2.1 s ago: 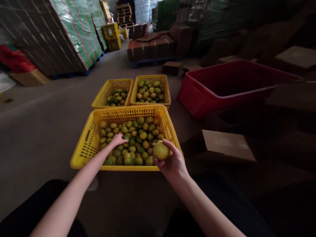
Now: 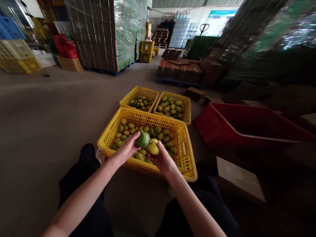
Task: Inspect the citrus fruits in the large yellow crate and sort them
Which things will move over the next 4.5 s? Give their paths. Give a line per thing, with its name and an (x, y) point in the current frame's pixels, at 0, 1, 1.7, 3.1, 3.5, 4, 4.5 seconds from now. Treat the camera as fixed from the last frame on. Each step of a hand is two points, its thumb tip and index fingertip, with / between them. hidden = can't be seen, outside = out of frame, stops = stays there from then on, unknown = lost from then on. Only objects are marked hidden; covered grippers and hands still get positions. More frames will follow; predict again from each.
yellow lemon: (154, 147) (161, 147) (161, 143) (160, 149) (157, 152) (157, 155) (155, 146)
round dark green lemon: (143, 140) (149, 142) (146, 139) (147, 141) (142, 141) (136, 146) (137, 139)
left hand: (140, 131)/(145, 134) (151, 144)/(150, 141) (150, 150)/(146, 133) (143, 138)/(144, 138) (138, 135)/(147, 137) (140, 136)/(141, 141) (133, 135)/(140, 133)
right hand: (156, 139)/(151, 143) (161, 141)/(158, 141) (154, 149)/(163, 137) (164, 136)/(157, 140) (158, 141)/(154, 142) (159, 137)/(153, 145) (159, 141)/(154, 139)

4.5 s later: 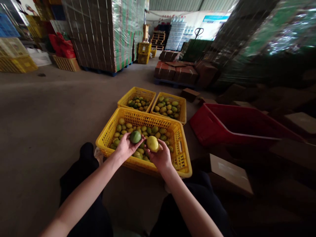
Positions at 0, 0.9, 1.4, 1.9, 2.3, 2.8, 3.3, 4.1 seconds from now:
yellow lemon: (153, 144) (153, 144) (155, 136) (155, 137) (156, 137) (154, 135) (152, 137) (153, 143)
round dark green lemon: (135, 137) (137, 136) (139, 135) (143, 137) (143, 135) (142, 132) (141, 133) (141, 136)
left hand: (131, 133)/(138, 131) (134, 132)/(143, 135) (145, 141)/(136, 131) (146, 145)/(144, 131) (144, 142)/(140, 129) (138, 134)/(136, 128) (138, 131)/(139, 127) (141, 133)/(141, 132)
right hand: (156, 139)/(151, 137) (157, 137)/(151, 140) (150, 141)/(159, 132) (150, 143)/(159, 133) (152, 143)/(158, 131) (158, 139)/(156, 134) (159, 138)/(155, 132) (152, 143)/(150, 137)

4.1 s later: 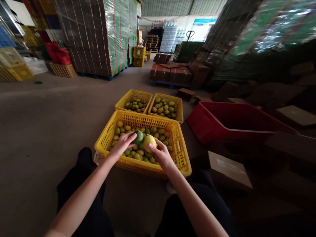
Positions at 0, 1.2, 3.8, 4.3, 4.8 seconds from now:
yellow lemon: (150, 144) (154, 144) (151, 155) hidden hidden
left hand: (137, 134)/(138, 133) (132, 134)/(138, 135) (119, 152)/(118, 150) stops
right hand: (148, 143)/(147, 137) (156, 138)/(152, 137) (158, 131)/(157, 130) unknown

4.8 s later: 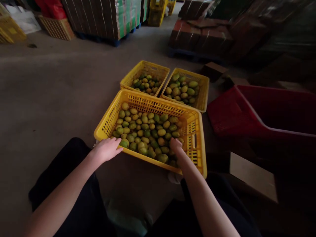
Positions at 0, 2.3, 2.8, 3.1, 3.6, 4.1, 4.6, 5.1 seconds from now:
plump yellow-green lemon: hidden (148, 145) (102, 110) (94, 109) (110, 109) (133, 114) (140, 115) (139, 125)
large elongated green lemon: hidden hidden hidden (160, 128) (153, 128) (176, 120) (181, 111) (150, 130)
left hand: (122, 147)/(121, 142) (154, 167)/(152, 146) (97, 103)/(110, 106) (89, 105)/(101, 105) (105, 99)/(116, 105) (125, 102)/(136, 110) (137, 119)/(130, 104) unknown
right hand: (166, 138)/(163, 138) (164, 136)/(159, 142) (154, 137)/(156, 134) (154, 134)/(154, 131) (154, 129)/(153, 125) (182, 124)/(181, 117) (201, 107)/(182, 103) (157, 119)/(149, 116)

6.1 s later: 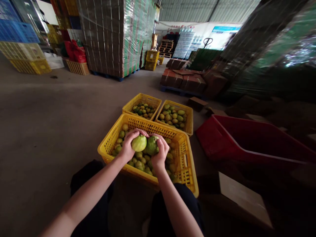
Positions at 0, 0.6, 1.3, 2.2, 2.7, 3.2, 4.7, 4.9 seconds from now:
plump yellow-green lemon: (139, 143) (137, 138) (135, 136) (134, 140) (135, 136) stops
large elongated green lemon: (152, 145) (146, 145) (153, 142) (157, 147) (156, 140) (153, 141) (151, 142) (151, 142)
left hand: (139, 133)/(144, 137) (136, 130)/(135, 130) (132, 130)/(135, 128) (136, 127)/(137, 130) (131, 132)/(137, 128) (129, 127)/(138, 128) (130, 129)/(135, 128) (131, 128)/(139, 127)
right hand: (158, 139)/(150, 137) (150, 136)/(147, 138) (156, 134)/(151, 136) (166, 131)/(152, 136) (160, 134)/(155, 134) (157, 135)/(153, 136) stops

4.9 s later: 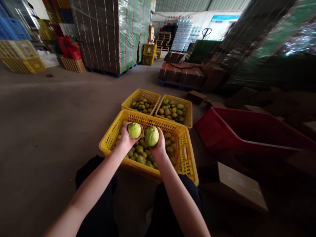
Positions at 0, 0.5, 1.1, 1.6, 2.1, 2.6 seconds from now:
left hand: (131, 123)/(139, 121) (132, 122)/(140, 123) (131, 121)/(135, 119) (130, 123)/(133, 119) stops

